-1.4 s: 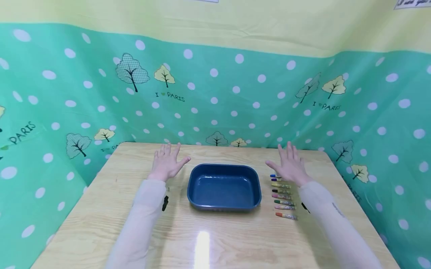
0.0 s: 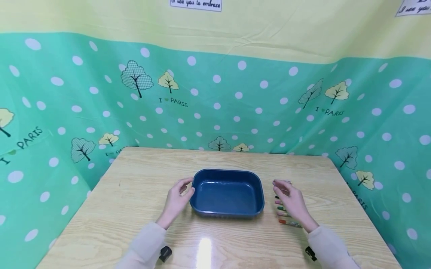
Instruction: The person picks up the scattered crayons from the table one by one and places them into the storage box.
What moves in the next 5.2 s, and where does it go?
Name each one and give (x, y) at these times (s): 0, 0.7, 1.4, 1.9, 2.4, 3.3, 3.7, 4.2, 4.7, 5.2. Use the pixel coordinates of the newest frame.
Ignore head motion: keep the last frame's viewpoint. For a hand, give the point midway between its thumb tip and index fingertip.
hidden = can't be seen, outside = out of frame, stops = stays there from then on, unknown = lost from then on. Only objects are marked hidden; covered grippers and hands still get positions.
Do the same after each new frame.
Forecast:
blue crayon: (281, 181) (281, 181) (281, 181) (281, 181) (281, 181) (281, 179) (280, 179) (276, 176) (265, 171) (250, 174)
right hand: (273, 185) (272, 192) (278, 191) (282, 179) (283, 179) (279, 181) (279, 181) (276, 177) (264, 172) (248, 175)

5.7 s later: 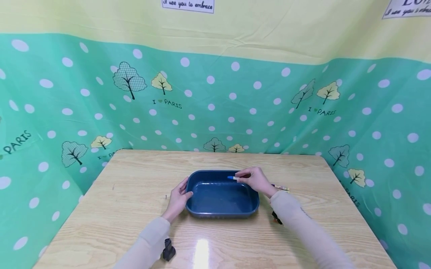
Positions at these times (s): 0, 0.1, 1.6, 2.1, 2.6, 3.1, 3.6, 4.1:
blue crayon: (236, 179) (235, 179) (227, 182) stops
right hand: (234, 179) (233, 179) (223, 182) (221, 180) (235, 174) (263, 175) (276, 181) (278, 185)

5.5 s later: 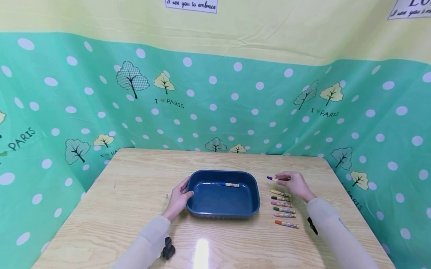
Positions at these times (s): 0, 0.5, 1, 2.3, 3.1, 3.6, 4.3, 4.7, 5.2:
purple crayon: (275, 179) (262, 176) (248, 179) (228, 183) (229, 187) stops
right hand: (275, 180) (262, 176) (246, 180) (225, 184) (226, 183) (225, 178) (250, 172) (267, 176) (277, 182)

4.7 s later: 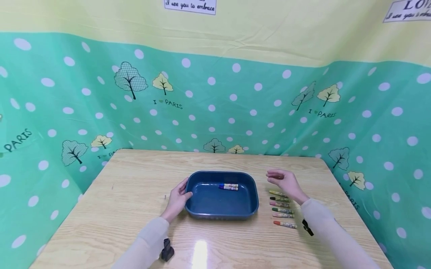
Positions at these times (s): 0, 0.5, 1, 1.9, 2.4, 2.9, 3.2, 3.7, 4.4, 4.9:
yellow crayon: (279, 194) (279, 194) (279, 194) (278, 193) (276, 178) (262, 175) (251, 178) (239, 182) (229, 185) (225, 187)
right hand: (266, 176) (276, 182) (278, 192) (277, 193) (275, 179) (262, 175) (250, 177) (237, 182) (228, 186) (223, 189)

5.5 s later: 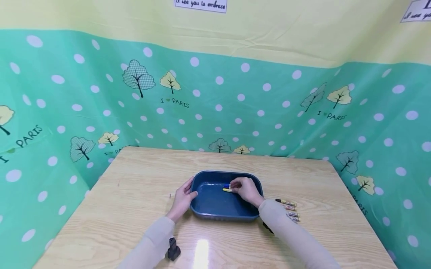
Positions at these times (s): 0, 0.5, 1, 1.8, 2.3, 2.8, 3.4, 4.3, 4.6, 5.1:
black crayon: (286, 202) (286, 202) (286, 202) (286, 202) (286, 202) (285, 201) (286, 200) (263, 184) (252, 181) (239, 184)
right hand: (229, 189) (228, 186) (240, 180) (277, 190) (282, 197) (283, 200) (282, 199) (258, 182) (249, 181) (235, 184)

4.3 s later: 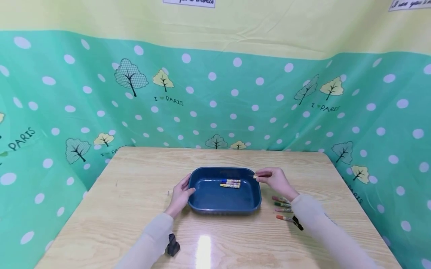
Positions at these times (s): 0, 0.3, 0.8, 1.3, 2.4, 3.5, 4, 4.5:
black crayon: (258, 178) (247, 176) (235, 179) (229, 182) (227, 195) stops
right hand: (254, 177) (245, 176) (232, 179) (224, 183) (223, 185) (240, 179) (259, 177) (273, 183)

